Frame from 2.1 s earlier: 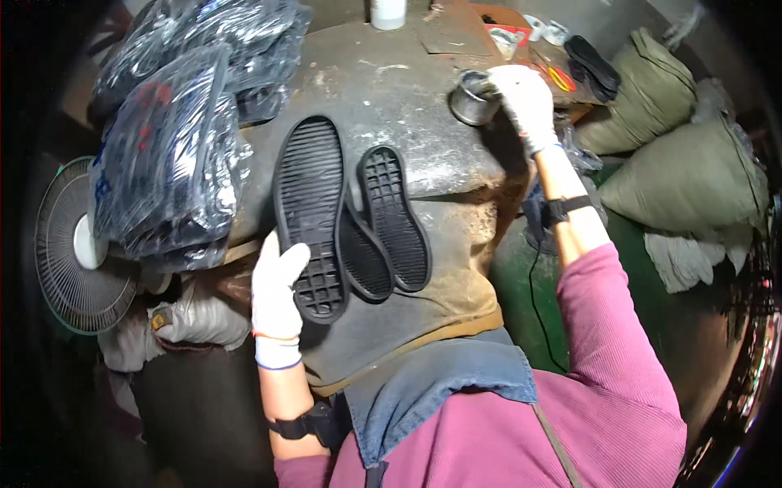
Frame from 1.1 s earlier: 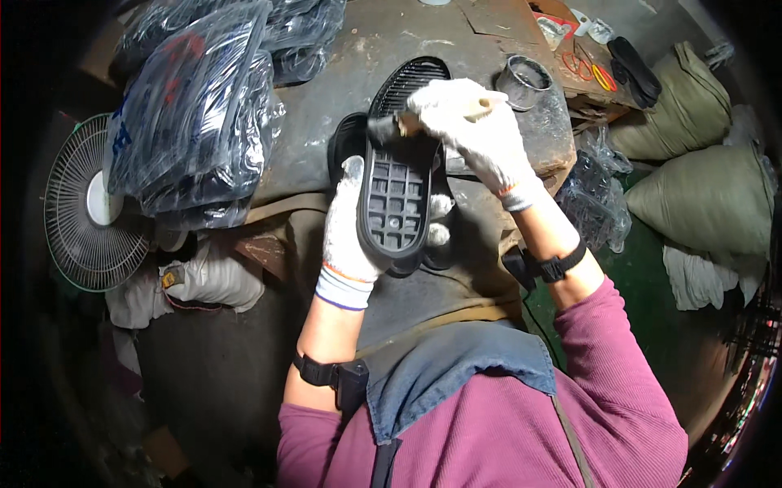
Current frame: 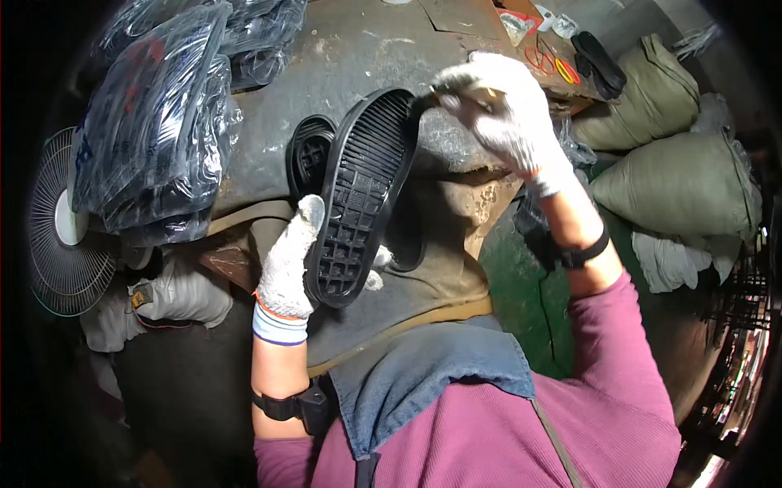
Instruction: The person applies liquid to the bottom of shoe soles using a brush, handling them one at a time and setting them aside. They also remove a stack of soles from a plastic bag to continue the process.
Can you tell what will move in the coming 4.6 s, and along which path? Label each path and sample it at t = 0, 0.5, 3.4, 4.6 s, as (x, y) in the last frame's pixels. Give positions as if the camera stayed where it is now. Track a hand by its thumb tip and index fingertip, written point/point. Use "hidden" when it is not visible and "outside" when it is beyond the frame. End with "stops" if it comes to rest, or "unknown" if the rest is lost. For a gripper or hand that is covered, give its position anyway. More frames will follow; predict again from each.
black rubber shoe sole: (362, 195) (339, 193) hidden hidden
black rubber shoe sole: (313, 156) (313, 156) (325, 218) (332, 116)
wooden-handled brush: (450, 93) (424, 68) (420, 93) (550, 60)
left hand: (288, 203)/(350, 198) (282, 193)/(351, 180) (306, 220)/(306, 203) (301, 139)/(359, 111)
right hand: (442, 99)/(443, 87) (407, 72)/(410, 62) (448, 101)/(445, 81) (556, 73)/(552, 67)

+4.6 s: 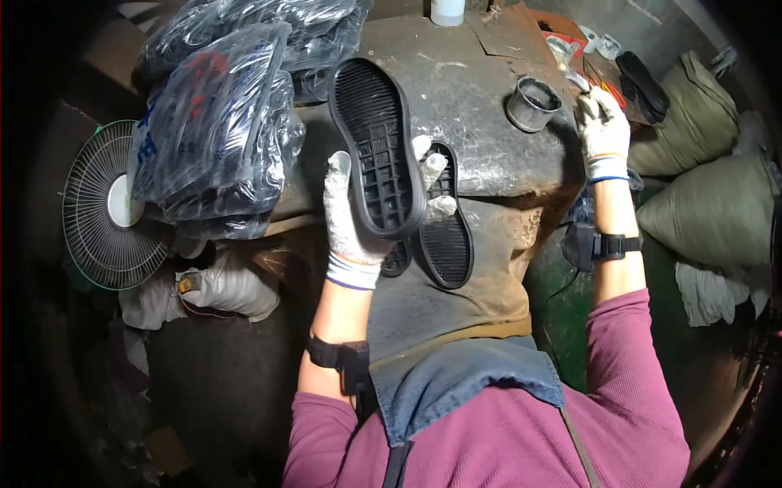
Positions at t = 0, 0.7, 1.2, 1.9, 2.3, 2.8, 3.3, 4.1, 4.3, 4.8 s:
black rubber shoe sole: (378, 149) (422, 213) (403, 173) (420, 225) (412, 225) (408, 225) (368, 187) (389, 204) (390, 224) hidden
wooden-handled brush: (582, 83) (451, 139) (453, 251) (456, 113) (471, 123) (442, 141) (399, 268) (433, 181) (453, 156) (408, 140)
left hand: (351, 166)/(404, 141) (376, 201)/(440, 203) (361, 177)/(398, 175) (369, 210)/(431, 219) (368, 209)/(429, 208) (367, 213)/(429, 210) (334, 204)/(382, 186) (386, 240)/(389, 219) (393, 264)/(396, 259) (240, 471)/(231, 445)
right hand: (588, 96)/(584, 90) (459, 137)/(449, 126) (451, 252)/(445, 232) (447, 120)/(445, 109) (468, 123)/(466, 114) (442, 146)/(438, 131) (401, 284)/(390, 266) (417, 201)/(414, 185) (447, 166)/(439, 149) (420, 132)/(410, 123)

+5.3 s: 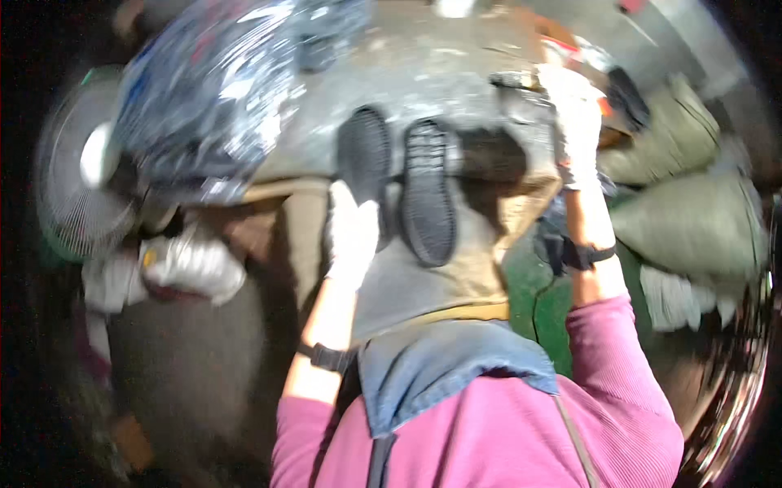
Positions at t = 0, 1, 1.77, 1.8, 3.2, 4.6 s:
black rubber shoe sole: (365, 171) (407, 135) (409, 160) (404, 161) hidden (348, 165)
wooden-handled brush: (538, 82) (556, 71) (434, 209) (436, 217) (481, 105) (417, 221)
left hand: (376, 204)/(348, 187) (364, 131)/(426, 127) (349, 158)/(404, 157) (346, 158)/(400, 157) unknown
right hand: (551, 89)/(545, 75) (569, 92)/(569, 85) (433, 206)/(424, 190) (436, 212)/(429, 195) (468, 101)/(471, 94) (416, 231)/(411, 212)

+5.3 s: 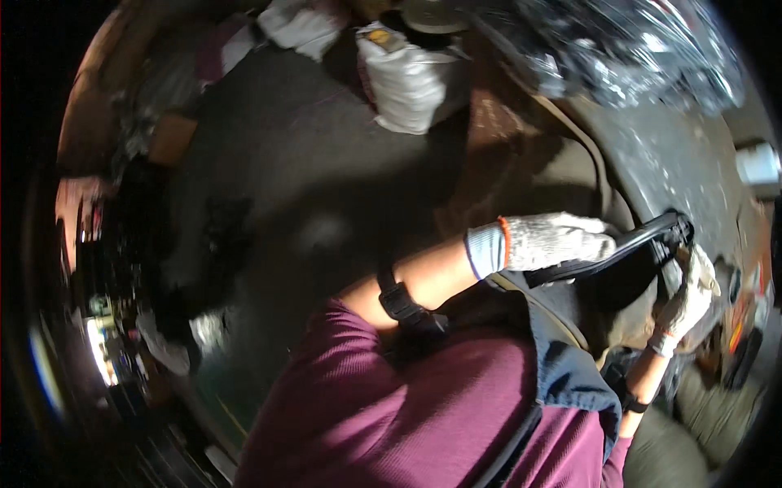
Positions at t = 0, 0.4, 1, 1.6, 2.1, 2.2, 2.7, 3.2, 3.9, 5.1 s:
black rubber shoe sole: (617, 248) (244, 222) hidden hidden hidden hidden hidden hidden hidden hidden
black rubber shoe sole: (645, 267) (645, 267) (656, 262) (729, 232) (734, 230) (725, 236) (705, 271) (719, 241) (690, 265) (674, 253)
wooden-handled brush: (684, 256) (696, 230) (745, 305) (735, 291) (753, 294) (754, 258) (722, 250) (682, 304) (740, 268) (689, 242)
left hand: (592, 252)/(603, 246) (243, 238)/(266, 205) (646, 264)/(657, 271) (699, 202)/(705, 189) (707, 182)/(717, 229) (697, 190)/(714, 238) (679, 211)/(692, 262) (690, 184)/(696, 219) (665, 208)/(674, 253) (645, 206)/(666, 247)
right hand: (689, 258)/(691, 246) (707, 241)/(700, 224) (742, 309)/(749, 300) (736, 300)/(742, 288) (747, 315)/(750, 309) (746, 282)/(750, 276) (729, 256)/(729, 243) (682, 304)/(695, 288) (734, 259)/(738, 256) (686, 248)/(691, 237)

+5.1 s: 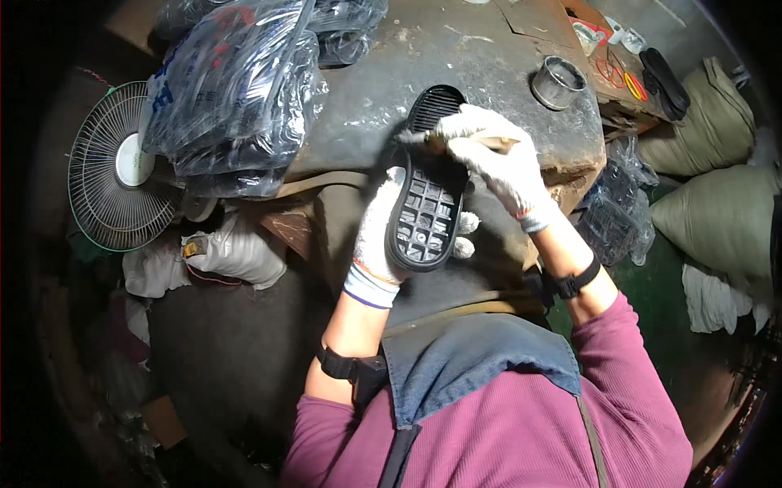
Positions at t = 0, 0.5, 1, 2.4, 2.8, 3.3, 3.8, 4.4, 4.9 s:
black rubber shoe sole: (430, 181) (376, 140) (379, 130) hidden hidden hidden hidden hidden hidden
wooden-handled brush: (450, 140) (440, 232) (419, 189) (597, 60) (569, 67) hidden hidden hidden hidden
clear printed plastic bag: (232, 83) (232, 83) (232, 83) (232, 83) (232, 83) (262, 69) (288, 46) (433, 186) (429, 182)
stack of black shoe soles: (232, 89) (232, 89) (232, 89) (232, 89) (232, 89) (262, 71) (279, 51) (427, 195) (427, 198)
left hand: (392, 172)/(447, 167) (324, 145)/(399, 126) (367, 161)/(367, 139) (198, 232)/(196, 216) (137, 127)/(136, 121) (186, 86)/(200, 85) (208, 96)/(200, 73) (383, 155)/(374, 134) (470, 123)/(459, 107)
right hand: (453, 148)/(449, 133) (450, 249)/(441, 229) (406, 201)/(407, 179) (592, 67)/(590, 50) (574, 77)/(566, 67) (426, 3)/(408, 7) (377, 36)/(371, 24) (474, 111)/(486, 87) (462, 115)/(455, 89)

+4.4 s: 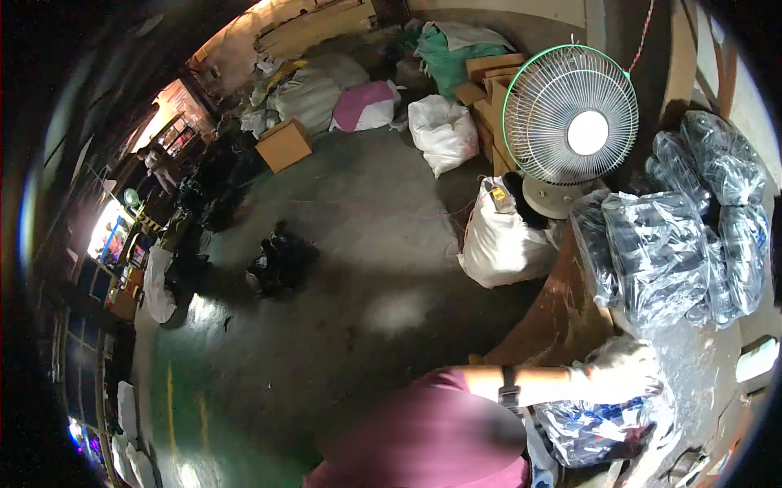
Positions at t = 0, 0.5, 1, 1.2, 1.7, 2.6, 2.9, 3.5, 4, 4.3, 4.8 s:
clear printed plastic bag: (605, 417) (603, 409) (578, 414) (593, 417) (593, 413) (586, 418) (576, 414) (584, 420) (572, 427) (573, 425) (595, 425)
stack of black shoe soles: (605, 421) (599, 419) (603, 422) (617, 435) (622, 434) (623, 446) (623, 446) (623, 446) (623, 446) (623, 446) (634, 429)
left hand: (637, 386)/(650, 375) (654, 426)/(664, 413) (643, 416)/(659, 405) (646, 421)/(659, 416) (641, 392)/(653, 387) (542, 441)/(547, 435) (538, 474)/(553, 464) (545, 465)/(563, 460) (629, 412)/(653, 391) (640, 376)/(639, 371) (639, 309)/(646, 318)
right hand: (663, 425)/(679, 423) (663, 422)/(677, 407) (668, 412)/(676, 394) (672, 415)/(677, 401) (666, 421)/(672, 406) (654, 436)/(657, 427) (608, 421)/(639, 390) (619, 432)/(640, 407) (651, 412)/(652, 410) (655, 421)/(654, 423) (654, 469)/(661, 459)

